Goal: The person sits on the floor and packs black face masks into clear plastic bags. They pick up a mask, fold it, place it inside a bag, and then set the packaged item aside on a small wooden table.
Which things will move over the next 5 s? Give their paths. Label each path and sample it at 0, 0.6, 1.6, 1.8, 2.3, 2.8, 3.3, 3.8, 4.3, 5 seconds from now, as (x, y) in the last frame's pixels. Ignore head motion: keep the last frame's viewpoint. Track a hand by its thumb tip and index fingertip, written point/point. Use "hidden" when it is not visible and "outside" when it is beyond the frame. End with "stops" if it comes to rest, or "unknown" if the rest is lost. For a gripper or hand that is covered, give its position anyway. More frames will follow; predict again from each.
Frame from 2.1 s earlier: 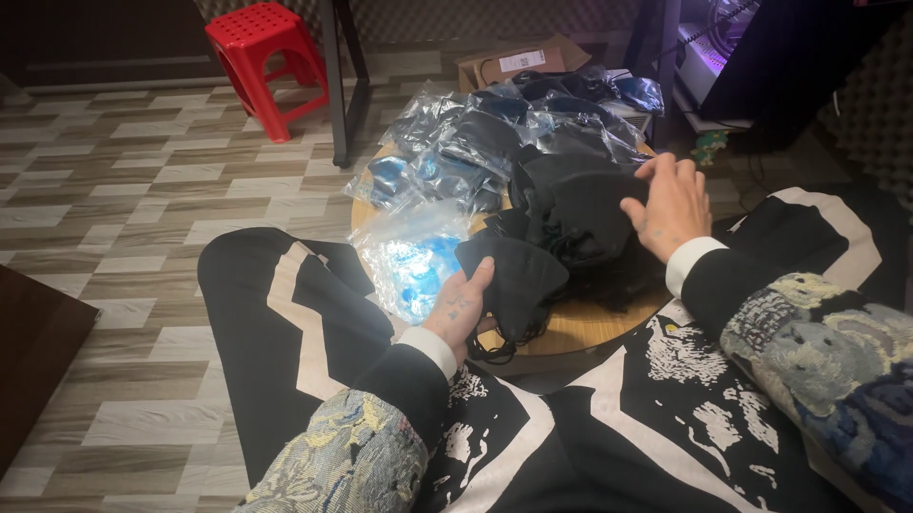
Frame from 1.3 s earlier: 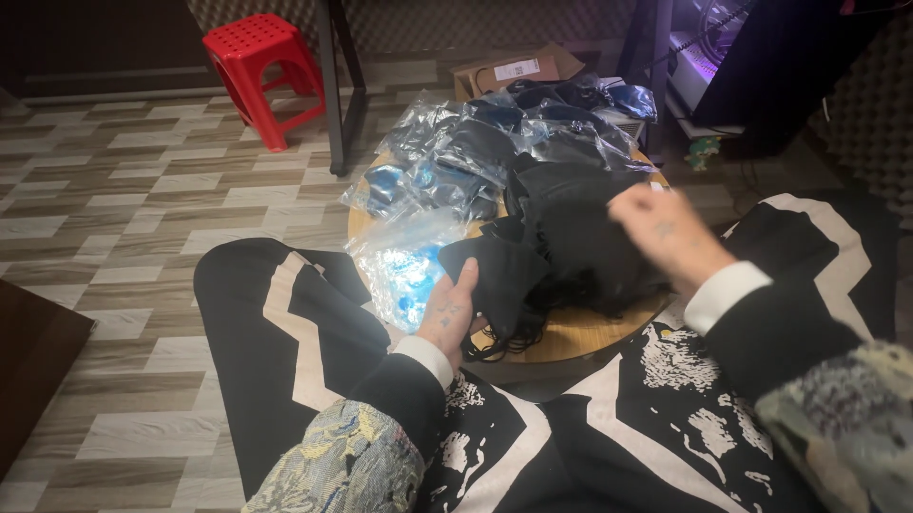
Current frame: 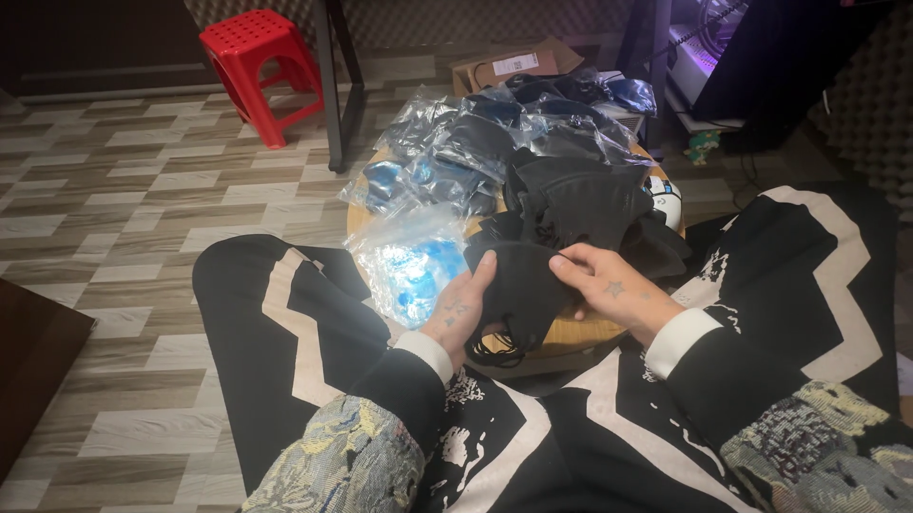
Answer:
stack of black face masks: (521, 288) (519, 285) (511, 282) (510, 283) (508, 281) (502, 286) (510, 287) stops
black face mask: (593, 207) (593, 207) (593, 207) (593, 207) (588, 211) (530, 268) (515, 278) (516, 279) hidden hidden
left hand: (500, 241)/(495, 266) (478, 226)/(518, 227) (487, 253)/(484, 271) (485, 256)/(480, 272) (483, 256)/(481, 268) (486, 250)/(484, 259) (510, 250)/(507, 263) (500, 228)/(492, 263) (461, 228)/(503, 223) (480, 259)/(485, 278)
right hand: (551, 261)/(550, 263) (550, 256)/(541, 270) (602, 217)/(621, 177) (603, 228)/(623, 183) (627, 184)/(629, 177) (564, 232)/(554, 228) (552, 254)/(555, 249) (550, 252)/(557, 243) (546, 257)/(535, 270) (568, 233)/(571, 227)

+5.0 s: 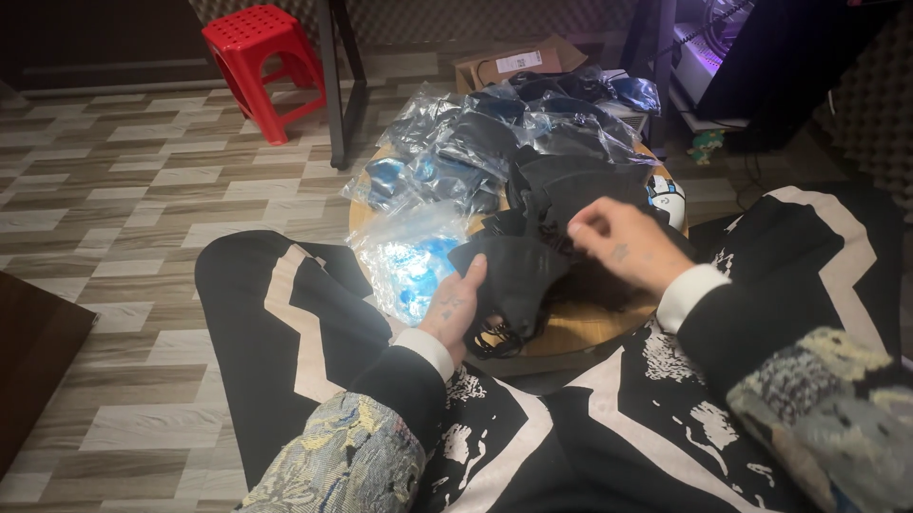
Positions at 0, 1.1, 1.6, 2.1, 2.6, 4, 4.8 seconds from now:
black face mask: (586, 198) (586, 198) (604, 199) (517, 275) (526, 279) hidden hidden
left hand: (483, 257)/(488, 276) (488, 255)/(487, 272) (485, 252)/(489, 270) (488, 242)/(484, 264) (493, 226)/(506, 258) (518, 249)/(516, 262) (490, 254)/(485, 268)
right hand: (571, 231)/(574, 226) (624, 205)/(639, 178) (659, 173)/(657, 168) (567, 254)/(564, 245) (567, 262)/(574, 258) (552, 247)/(548, 256) (607, 227)/(630, 177)

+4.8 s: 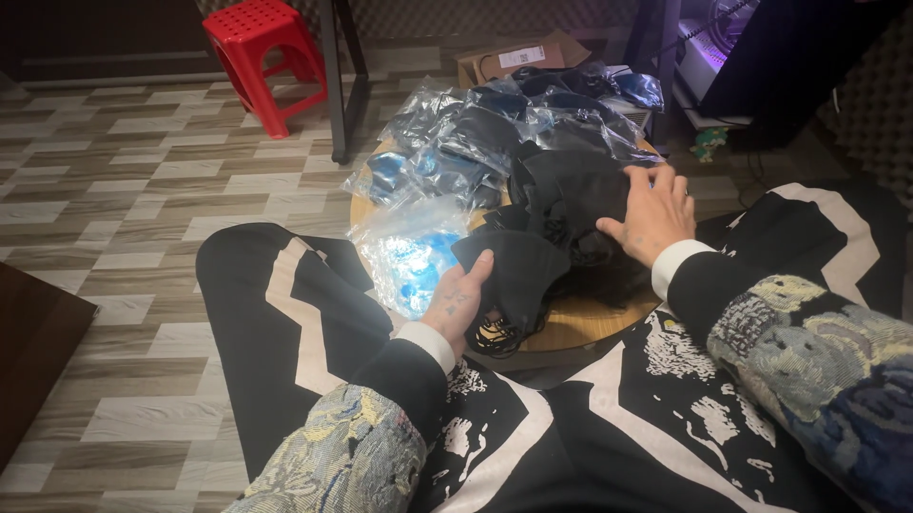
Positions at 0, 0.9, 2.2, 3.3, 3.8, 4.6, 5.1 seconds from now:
black face mask: (586, 200) (594, 198) (524, 274) hidden hidden hidden hidden
black face mask: hidden hidden hidden (590, 201) (590, 201) (593, 204) (608, 202)
left hand: (489, 249)/(484, 263) (495, 247)/(490, 261) (504, 213)/(514, 253) (491, 216)/(516, 243) (485, 252)/(482, 272) (482, 253)/(479, 271) (483, 251)/(489, 275)
right hand: (606, 223)/(630, 173) (641, 174)/(636, 163) (556, 253)/(561, 244) (547, 248)/(543, 264) (603, 218)/(606, 210) (636, 198)/(645, 183) (653, 177)/(656, 175)

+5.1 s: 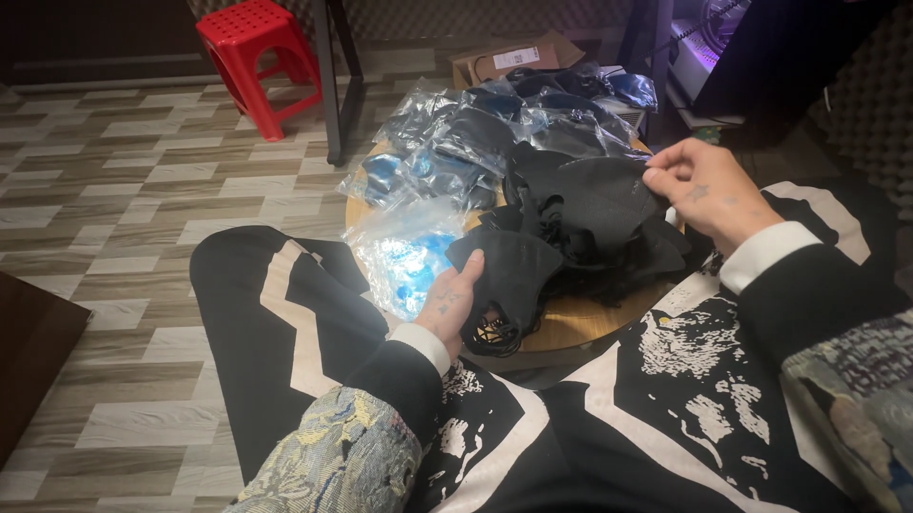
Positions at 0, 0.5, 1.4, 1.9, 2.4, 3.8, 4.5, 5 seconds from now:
stack of black face masks: (506, 271) (497, 272) (515, 277) (515, 272) (515, 268) (494, 267) (497, 267) (487, 258)
black face mask: (602, 200) (569, 272) (519, 272) hidden hidden hidden hidden hidden
black face mask: hidden hidden hidden hidden hidden (556, 188) (556, 188) (601, 203)
left hand: (479, 250)/(485, 274) (468, 247)/(457, 267) (492, 224)/(492, 257) (465, 218)/(498, 211) (495, 241)/(494, 251) (462, 252)/(456, 262) (471, 251)/(462, 262) (463, 241)/(442, 258)
right hand: (647, 175)/(650, 173) (600, 234)/(591, 240) (548, 247)/(552, 236) (544, 243)/(535, 262) (549, 216)/(557, 227) (593, 155)/(599, 148) (577, 177)/(588, 140) (637, 167)/(627, 174)

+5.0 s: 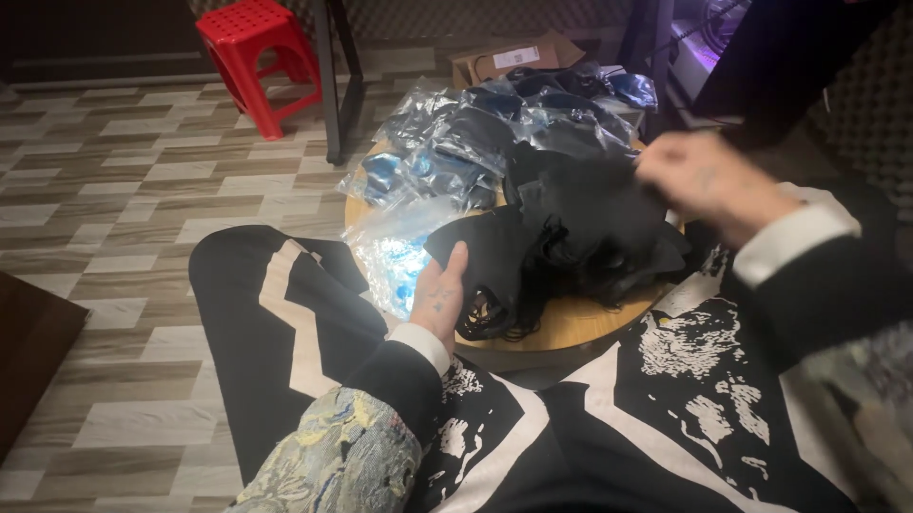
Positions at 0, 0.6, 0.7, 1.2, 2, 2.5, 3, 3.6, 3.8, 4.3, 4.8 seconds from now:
stack of black face masks: (485, 261) (509, 277) (515, 276) (516, 271) (555, 248) (561, 246) (554, 245) (576, 173) (556, 188) (539, 230) (517, 260)
clear plastic bag: (397, 252) (397, 252) (397, 252) (397, 252) (417, 259) (421, 258) (431, 240) (482, 232) (495, 234) (514, 232) (519, 251)
black face mask: (599, 207) (514, 266) (519, 268) hidden hidden hidden hidden hidden hidden hidden hidden
left hand: (461, 244)/(440, 260) (508, 242)/(509, 255) (485, 222)/(506, 249) (495, 231)/(496, 244) (404, 255)/(374, 254) (400, 246)/(388, 242) (431, 213)/(422, 211) (494, 231)/(485, 213) (505, 233)/(495, 214) (536, 221)/(526, 201) (545, 227)/(541, 208)
right hand: (635, 170)/(625, 177) (559, 245)/(564, 236) (561, 246)/(567, 237) (522, 262)/(528, 261) (561, 238)/(563, 248) (560, 236)/(561, 243) (565, 234)/(569, 232) (590, 173)/(594, 167) (574, 194)/(569, 181) (547, 223)/(552, 210) (546, 245)/(536, 232)

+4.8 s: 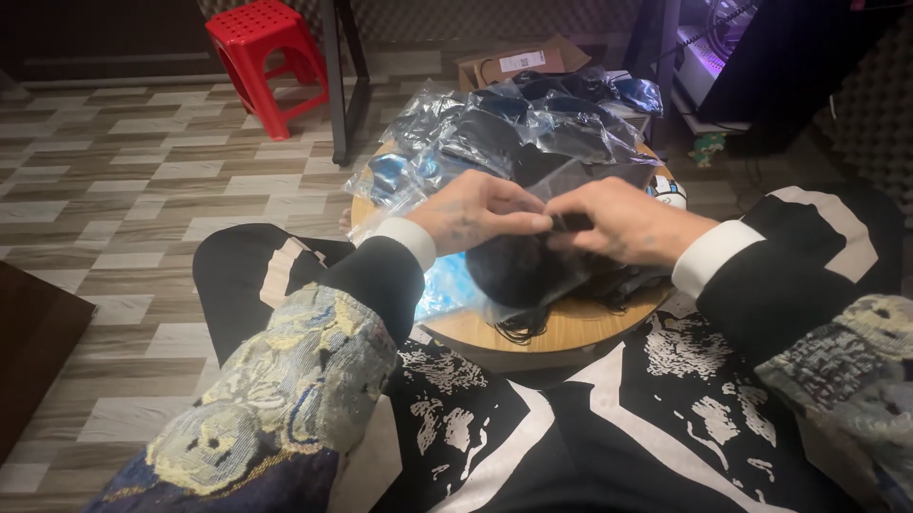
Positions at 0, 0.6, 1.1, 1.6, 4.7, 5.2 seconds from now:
stack of black face masks: (525, 256) (543, 232) (505, 191) (550, 179) hidden hidden
clear plastic bag: (528, 247) (540, 232) (502, 185) (549, 170) hidden hidden
left hand: (554, 222)/(550, 205) (518, 231)/(501, 213) (471, 197)/(460, 179) (520, 211)/(518, 206) (526, 283)/(518, 281) (529, 284)/(522, 283)
right hand: (554, 242)/(544, 229) (563, 240)/(569, 238) (625, 207)/(614, 208) (595, 224)/(594, 227) unknown

